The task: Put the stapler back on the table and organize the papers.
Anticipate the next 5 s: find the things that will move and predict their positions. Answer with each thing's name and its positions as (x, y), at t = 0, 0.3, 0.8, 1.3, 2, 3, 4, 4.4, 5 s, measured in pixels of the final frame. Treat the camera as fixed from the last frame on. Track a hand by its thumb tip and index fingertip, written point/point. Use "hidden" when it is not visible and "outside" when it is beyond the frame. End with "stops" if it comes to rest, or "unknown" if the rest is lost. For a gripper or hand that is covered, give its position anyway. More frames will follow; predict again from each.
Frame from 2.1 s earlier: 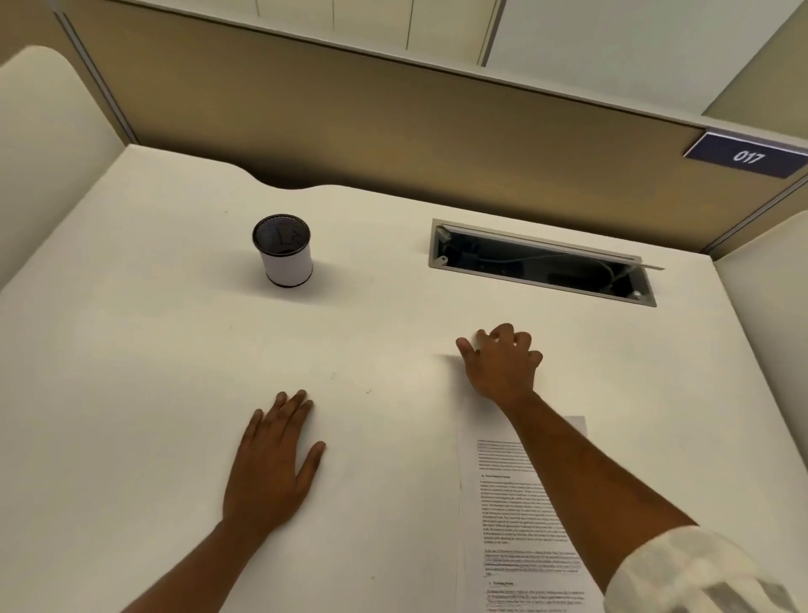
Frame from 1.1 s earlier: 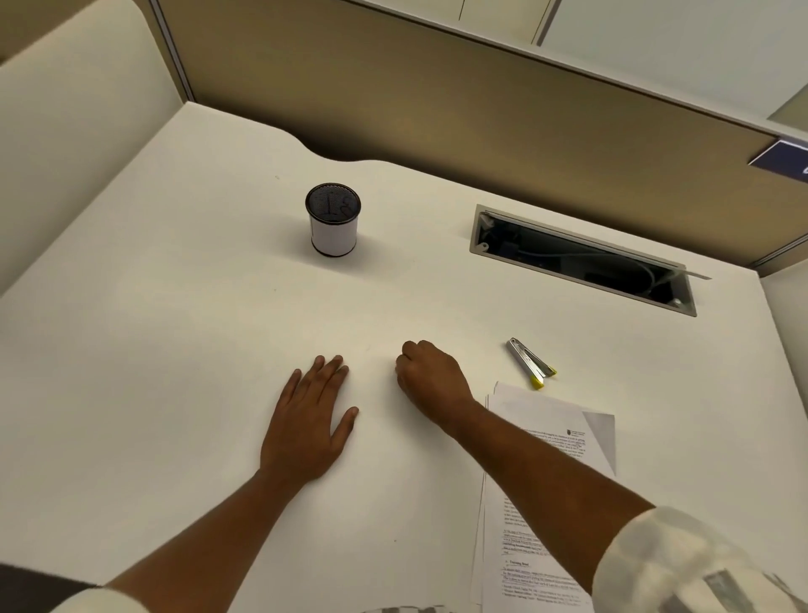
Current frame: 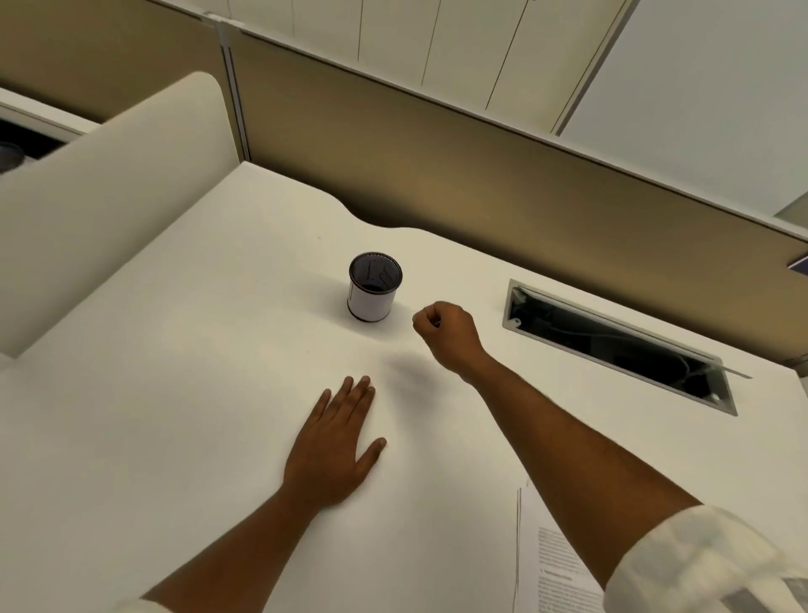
stack of printed papers: (562, 575) (562, 575) (562, 575) (562, 575) (562, 575) outside (532, 591) (579, 522) (590, 522)
left hand: (379, 436)/(368, 388) (379, 436)/(368, 387) (379, 436)/(369, 388) (378, 437)/(368, 389) (483, 560)/(477, 495) (444, 572)/(456, 513) (477, 497)/(451, 448) (511, 454)/(510, 437) (518, 462)/(509, 434)
right hand: (419, 320)/(423, 332) (391, 265)/(395, 281) (396, 274)/(400, 280) (424, 335)/(419, 339) (606, 548)/(616, 526) (540, 561)/(587, 509) (578, 543)/(587, 515) (615, 511)/(616, 494) (619, 504)/(653, 469)

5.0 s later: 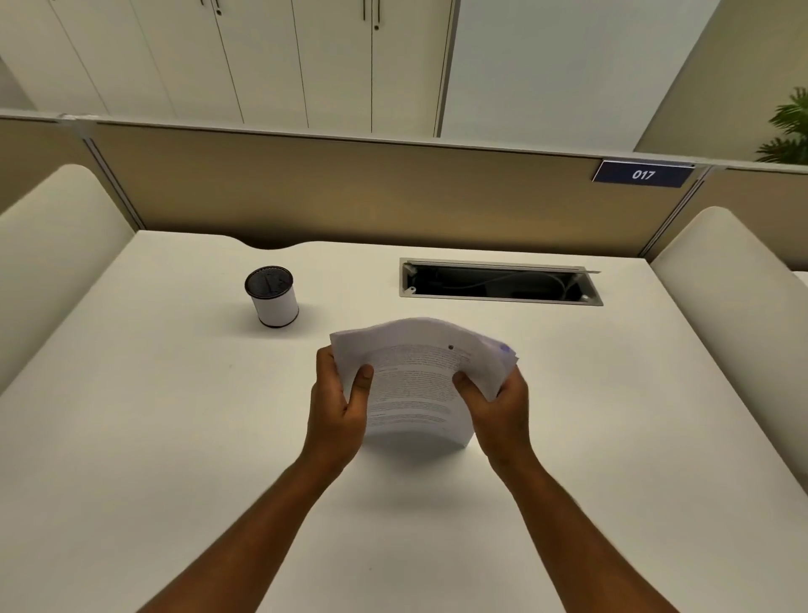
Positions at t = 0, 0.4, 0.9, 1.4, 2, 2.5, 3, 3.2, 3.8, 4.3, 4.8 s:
stack of printed papers: (417, 383) (422, 384) (401, 398) (409, 386) (402, 402) (383, 374) (417, 364) (414, 368) (417, 382) (420, 386) (417, 427)
left hand: (366, 364)/(358, 349) (369, 373)/(371, 361) (361, 359)/(368, 355) (344, 374)/(306, 345) (334, 425)/(321, 406) (351, 413)/(348, 396) (357, 368)/(300, 326) (369, 333)/(369, 318) (362, 365)/(365, 359) (363, 375)/(367, 364) (361, 380)/(366, 379)
right hand: (454, 372)/(473, 341) (452, 386)/(463, 370) (461, 359)/(507, 306) (476, 390)/(481, 376) (464, 429)/(464, 419) (458, 381)/(478, 370) (463, 359)/(467, 348) (462, 356)/(465, 346) (467, 376)/(472, 366) (462, 394)/(466, 387) (469, 386)/(467, 383)

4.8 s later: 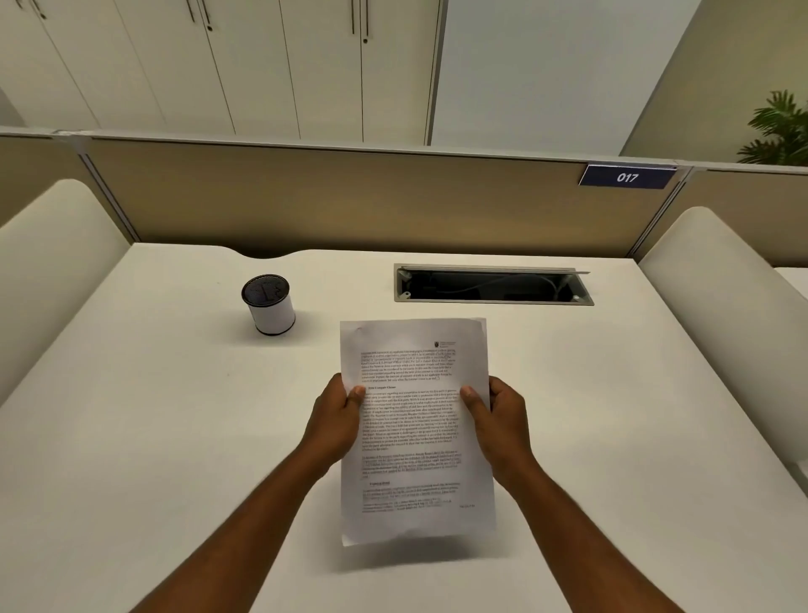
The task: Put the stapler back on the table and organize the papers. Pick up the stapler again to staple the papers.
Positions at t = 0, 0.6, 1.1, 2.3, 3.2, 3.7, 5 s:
silver and yellow stapler: (468, 375) (468, 375) (468, 375) (435, 382) (414, 420) (414, 419) (423, 412)
stack of printed papers: (415, 430) (409, 497) (405, 511) (407, 508) (410, 535) (412, 534) (412, 522)
left hand: (359, 383)/(364, 382) (352, 423)/(362, 429) (353, 433)/(362, 439) (377, 424)/(383, 436) (401, 442)/(403, 448) (403, 440)/(404, 445) (410, 432)/(407, 434)
right hand: (465, 386)/(463, 383) (461, 443)/(463, 436) (470, 405)/(489, 394) (422, 399)/(424, 374) (403, 435)/(399, 407) (402, 429)/(402, 410) (408, 424)/(412, 406)

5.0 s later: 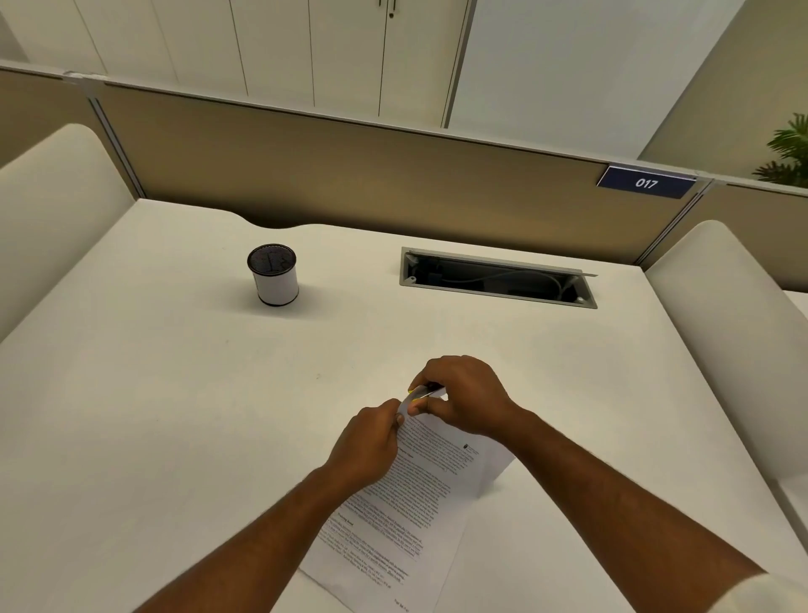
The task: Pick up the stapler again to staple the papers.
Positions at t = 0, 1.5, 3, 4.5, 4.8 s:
silver and yellow stapler: (427, 393) (446, 391) (452, 382) (437, 394) (436, 392)
left hand: (407, 414)/(403, 416) (412, 384)/(405, 403) (421, 391)/(416, 388) (421, 388)/(416, 390) (416, 383)/(411, 389)
right hand: (407, 405)/(412, 388) (441, 395)/(433, 387) (420, 392)/(429, 394) (424, 395)/(438, 398) (423, 392)/(436, 395)

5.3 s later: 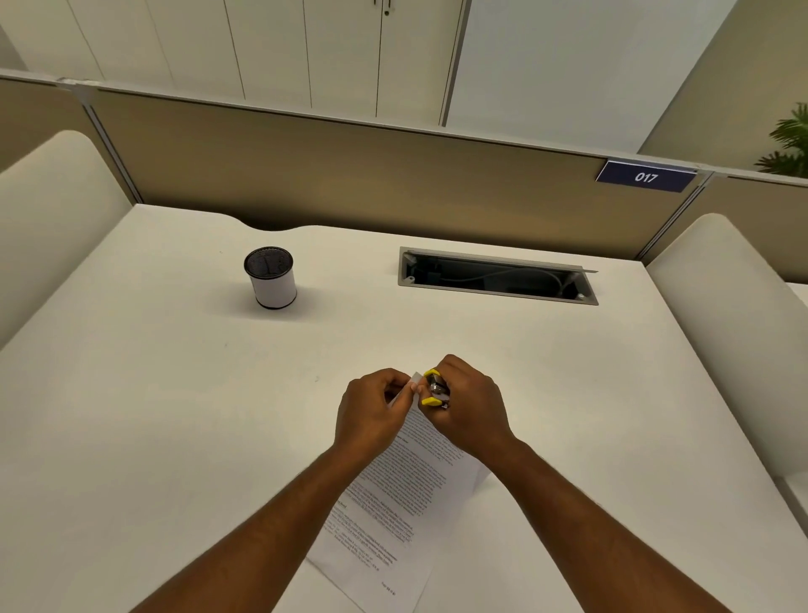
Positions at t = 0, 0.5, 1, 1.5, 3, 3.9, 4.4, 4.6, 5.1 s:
silver and yellow stapler: (436, 388) (437, 388) (439, 390) (444, 387) (451, 383) (472, 383) (447, 374) (438, 368) (382, 326)
stack of printed papers: (394, 490) (373, 502) (373, 501) (374, 504) (336, 440) (381, 479) (379, 473) (374, 469) (351, 448)
left hand: (417, 380)/(414, 383) (425, 385)/(416, 386) (420, 380)/(413, 377) (422, 386)/(414, 382) (426, 390)/(419, 386) (400, 372)/(400, 375) (379, 369)/(385, 380) (375, 367)/(382, 376) (351, 347)/(358, 361)
right hand: (420, 388)/(435, 390) (423, 390)/(440, 397) (425, 391)/(437, 387) (426, 389)/(445, 397) (431, 388)/(436, 402) (458, 386)/(469, 392) (430, 375)/(438, 384) (421, 369)/(430, 379) (365, 332)/(375, 336)

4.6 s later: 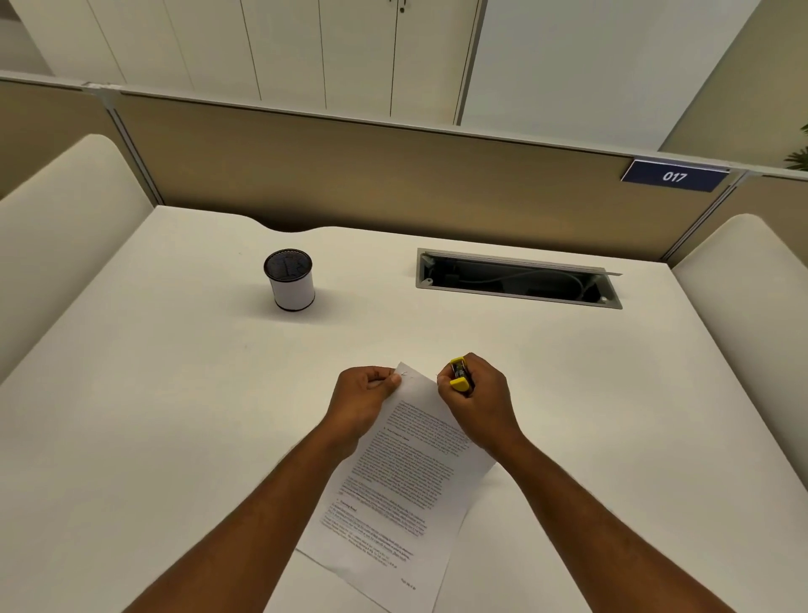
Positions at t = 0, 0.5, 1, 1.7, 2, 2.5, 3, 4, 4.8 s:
silver and yellow stapler: (461, 375) (403, 331) (304, 254) (371, 320) (378, 351) (378, 350) (379, 350) (317, 250) (442, 349)
stack of printed papers: (396, 478) (372, 455) (359, 422) (358, 432) (360, 440) (358, 446) (330, 446) (343, 426) (379, 438)
left hand: (397, 373)/(404, 383) (371, 352)/(379, 366) (343, 344)/(351, 360) (348, 344)/(356, 354) (358, 345)/(364, 352) (365, 345)/(363, 350) (368, 347)/(366, 353) (335, 337)/(335, 344) (388, 352)/(387, 353)
right hand: (444, 376)/(453, 386) (386, 337)/(396, 342) (302, 265)/(310, 268) (357, 327)/(363, 326) (364, 351)/(368, 343) (371, 357)/(374, 346) (372, 355)/(378, 351) (302, 262)/(312, 269) (414, 355)/(418, 359)

